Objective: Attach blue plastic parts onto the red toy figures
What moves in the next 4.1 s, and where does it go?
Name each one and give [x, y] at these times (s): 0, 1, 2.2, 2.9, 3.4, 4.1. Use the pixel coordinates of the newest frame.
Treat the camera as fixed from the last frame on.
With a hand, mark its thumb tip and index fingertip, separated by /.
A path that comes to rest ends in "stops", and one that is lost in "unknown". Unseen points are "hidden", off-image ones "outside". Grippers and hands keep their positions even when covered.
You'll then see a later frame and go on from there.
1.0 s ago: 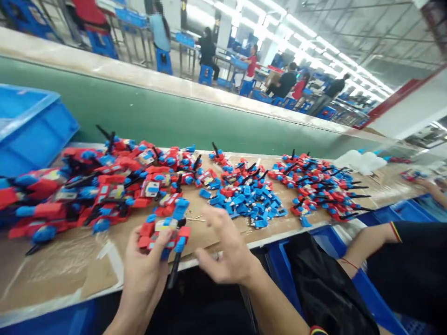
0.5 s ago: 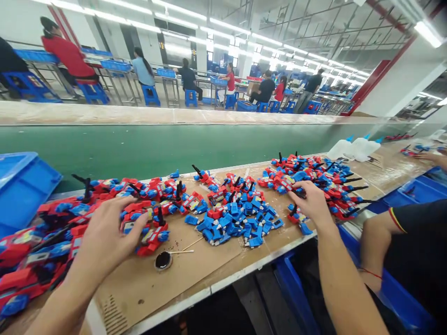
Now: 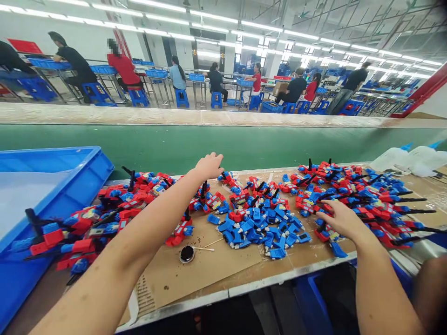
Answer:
red and blue toy robot figure: [226, 179] [232, 175] [134, 275] [124, 277] [134, 279] [141, 291]
blue plastic leg part: hidden hidden [213, 245] [183, 248] [185, 240] [166, 264]
left hand: [223, 170]/[222, 161] [221, 170]/[228, 166] [136, 293]/[136, 269] [129, 290]/[136, 268] [140, 296]/[141, 271] [157, 295]/[140, 281]

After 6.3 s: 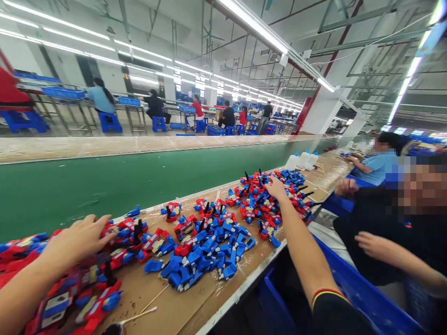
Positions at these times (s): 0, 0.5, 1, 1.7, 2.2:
red and blue toy robot figure: hidden [100, 226] [63, 284] outside outside
blue plastic leg part: hidden hidden [190, 252] outside [115, 292]
left hand: [110, 226]/[107, 229] [108, 217]/[97, 212] unknown
right hand: [263, 183]/[264, 182] [221, 242]/[219, 233] [191, 259]/[182, 257] outside [109, 306]/[115, 284]

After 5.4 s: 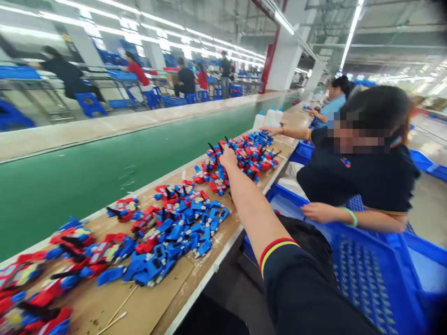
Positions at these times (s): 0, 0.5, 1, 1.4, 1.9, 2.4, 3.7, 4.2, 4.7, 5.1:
red and blue toy robot figure: hidden hidden hidden hidden hidden hidden [52, 311] outside hidden hidden
red and blue toy robot figure: hidden hidden hidden hidden hidden hidden [41, 252] outside hidden hidden

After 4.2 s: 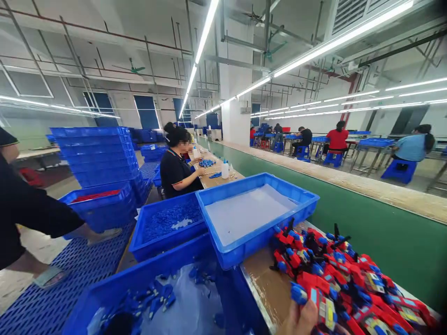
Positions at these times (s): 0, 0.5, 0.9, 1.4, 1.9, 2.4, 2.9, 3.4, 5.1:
red and blue toy robot figure: outside [270, 268] [269, 271] [269, 271] [269, 271] [269, 271] [269, 271] [269, 271] hidden

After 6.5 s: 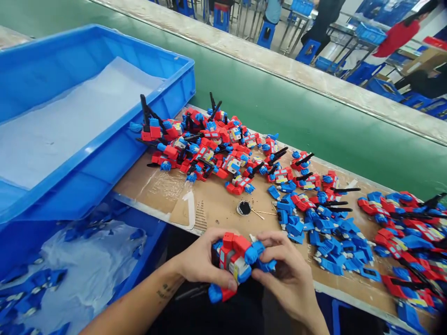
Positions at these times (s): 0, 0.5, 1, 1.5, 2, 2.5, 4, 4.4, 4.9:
red and blue toy robot figure: [233, 261] [212, 237] [207, 231] [220, 233] [228, 237] [412, 249] hidden hidden hidden
blue plastic leg part: [261, 256] [261, 207] [250, 199] [250, 234] [255, 245] [364, 232] hidden hidden hidden
red and blue toy robot figure: hidden hidden hidden hidden hidden hidden hidden outside [192, 204]
blue plastic leg part: hidden hidden hidden hidden hidden hidden hidden [348, 223] [369, 260]
left hand: [237, 298]/[245, 259] [209, 247]/[217, 220] [203, 228]/[212, 209] [217, 228]/[231, 218] [233, 234]/[234, 216] [313, 227]/[303, 185] unknown
right hand: [254, 274]/[261, 267] [258, 214]/[253, 197] [251, 204]/[246, 192] [249, 242]/[251, 224] [250, 250]/[257, 232] [420, 268]/[433, 265] [366, 246]/[359, 236] [348, 218]/[351, 219] [360, 267]/[362, 243]

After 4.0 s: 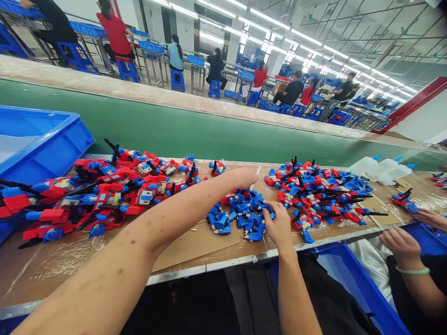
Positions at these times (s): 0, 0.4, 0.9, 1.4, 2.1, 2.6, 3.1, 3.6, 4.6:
red and blue toy robot figure: hidden [234, 165] [87, 257] [107, 254] [72, 283] [94, 281] [109, 278] [135, 257] [277, 183]
blue plastic leg part: hidden [261, 198] [245, 216] [203, 230] [169, 225] [171, 219] [144, 249] [158, 229] hidden
right hand: [265, 208]/[262, 203] [259, 194]/[261, 194] [241, 224]/[242, 208] [188, 230]/[202, 226] [166, 227]/[164, 218] [159, 225]/[170, 211] [138, 261]/[136, 238] [166, 267]/[159, 240] [279, 187]/[276, 182]

